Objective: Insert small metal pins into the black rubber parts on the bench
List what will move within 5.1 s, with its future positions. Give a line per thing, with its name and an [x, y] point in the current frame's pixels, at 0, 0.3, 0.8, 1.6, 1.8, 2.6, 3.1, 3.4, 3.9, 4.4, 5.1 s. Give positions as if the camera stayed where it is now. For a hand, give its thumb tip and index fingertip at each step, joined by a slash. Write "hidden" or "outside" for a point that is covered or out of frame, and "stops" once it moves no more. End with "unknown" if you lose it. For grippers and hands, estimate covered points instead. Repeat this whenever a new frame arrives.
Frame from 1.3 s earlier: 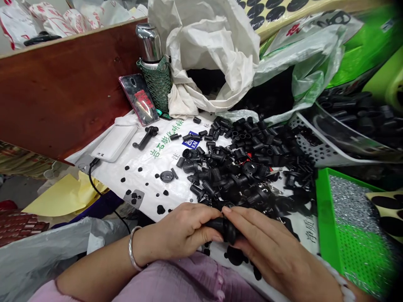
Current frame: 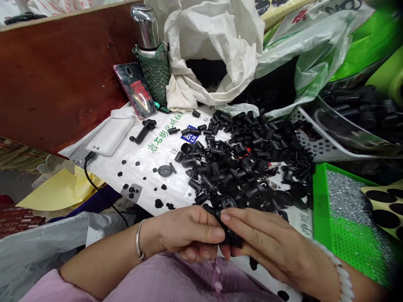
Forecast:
black round rubber part with stem: [229, 234] [227, 223] [232, 221] [236, 222] [237, 226] [234, 230] [233, 226] [232, 238] [235, 222] [240, 234] [235, 222]
left hand: [229, 235]/[226, 256] [227, 231]/[221, 232] [226, 229]/[226, 216] [234, 229]/[235, 224] [238, 235]/[236, 226] [231, 239]/[233, 234] [232, 234]/[233, 235] [229, 242]/[232, 238] [232, 224]/[230, 228] [243, 240]/[234, 243] [231, 222]/[230, 224]
right hand: [242, 243]/[224, 219] [239, 230]/[227, 206] [239, 229]/[229, 207] [254, 226]/[246, 212] [254, 229]/[249, 222] [258, 242]/[248, 237] [251, 233]/[247, 233] [258, 249]/[244, 247] [253, 231]/[241, 215] [258, 250]/[243, 217] [238, 253]/[239, 188]

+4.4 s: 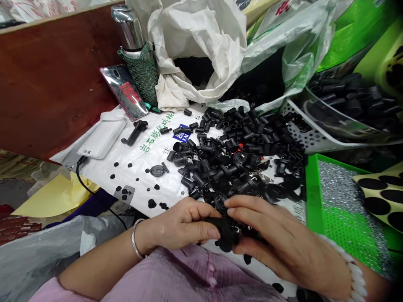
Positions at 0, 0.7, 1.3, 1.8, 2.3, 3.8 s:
black round rubber part with stem: [224, 228] [220, 217] [230, 224] [222, 221] [221, 228] [225, 215]
left hand: [225, 234]/[221, 238] [217, 217]/[219, 219] [222, 225]/[226, 220] [215, 218]/[214, 223] [217, 228]/[218, 235] [220, 222]/[225, 210]
right hand: [240, 242]/[227, 211] [220, 247]/[222, 183] [245, 244]/[232, 212] [237, 236]/[222, 211] [239, 234]/[229, 232] [233, 237]/[233, 197]

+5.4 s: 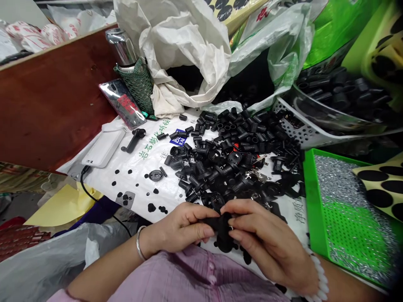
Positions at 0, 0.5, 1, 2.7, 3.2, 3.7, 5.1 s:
black round rubber part with stem: [221, 227] [219, 241] [220, 225] [202, 210] [202, 205] [206, 211] [205, 202]
left hand: [215, 230]/[223, 229] [209, 221]/[214, 255] [209, 212]/[216, 220] unknown
right hand: [239, 236]/[230, 232] [243, 245]/[229, 247] [236, 229]/[226, 228] [192, 229]/[198, 195] [208, 212]/[203, 196] [221, 215]/[211, 218] [210, 213]/[200, 190]

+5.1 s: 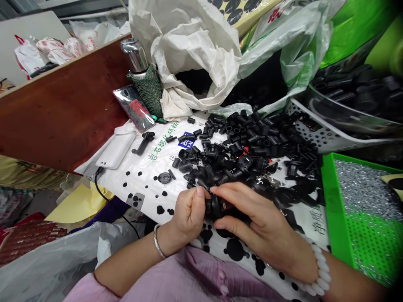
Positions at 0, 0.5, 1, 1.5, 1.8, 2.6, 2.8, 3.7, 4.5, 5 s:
black round rubber part with stem: [215, 207] [218, 193] [223, 203] [218, 210] [217, 213] [217, 214] [215, 209] [217, 229] [216, 199] [211, 193]
left hand: [202, 189]/[209, 208] [203, 180]/[218, 201] [219, 230]/[211, 180] [219, 229]/[223, 192] [216, 229]/[232, 197] [224, 239]/[235, 198] [222, 233]/[227, 188] [220, 251]/[242, 212] [206, 190]/[216, 180] [206, 181]/[213, 176]
right hand: [220, 219]/[210, 195] [222, 213]/[223, 181] [230, 205]/[222, 193] [230, 212]/[218, 204] [225, 215]/[212, 210] [224, 216]/[210, 211] [222, 220]/[214, 199] [225, 226]/[212, 218] [226, 209]/[218, 196] [219, 194]/[212, 196]

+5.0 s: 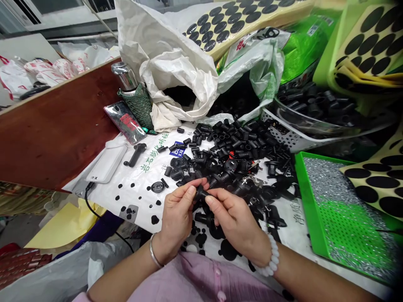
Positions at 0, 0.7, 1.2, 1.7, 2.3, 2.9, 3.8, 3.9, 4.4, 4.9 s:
black round rubber part with stem: [201, 196] [201, 199] [209, 210] [212, 205] [208, 195] [208, 194] [215, 210] [217, 210] [221, 210] [220, 233]
left hand: [196, 186]/[202, 181] [196, 201]/[205, 184] [207, 224]/[211, 191] [208, 220]/[216, 188] [202, 206]/[205, 177] [204, 207]/[207, 177] [222, 229]/[222, 190] [223, 229]/[224, 192] [232, 229]/[229, 186] [228, 264]/[236, 207]
right hand: [208, 196]/[202, 199] [208, 206]/[203, 202] [219, 217]/[209, 203] [221, 207]/[212, 198] [213, 201]/[207, 190] [214, 192]/[206, 192] [230, 217]/[221, 202] [228, 215]/[220, 203] [227, 213]/[217, 206] [236, 243]/[223, 235]

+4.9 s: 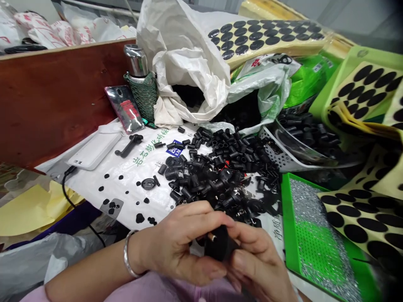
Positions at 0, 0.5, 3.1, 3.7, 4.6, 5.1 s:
black round rubber part with stem: [219, 243] [218, 220] [179, 204] [193, 216] hidden hidden
small metal pin: hidden hidden [230, 213] [202, 222] hidden hidden
left hand: [228, 278]/[244, 221] [211, 222]/[226, 202] [177, 214]/[179, 195] [192, 225]/[193, 206] [176, 224]/[181, 208] unknown
right hand: [233, 255]/[218, 245] [232, 235]/[205, 242] [235, 214]/[231, 210] [211, 228]/[202, 223] unknown

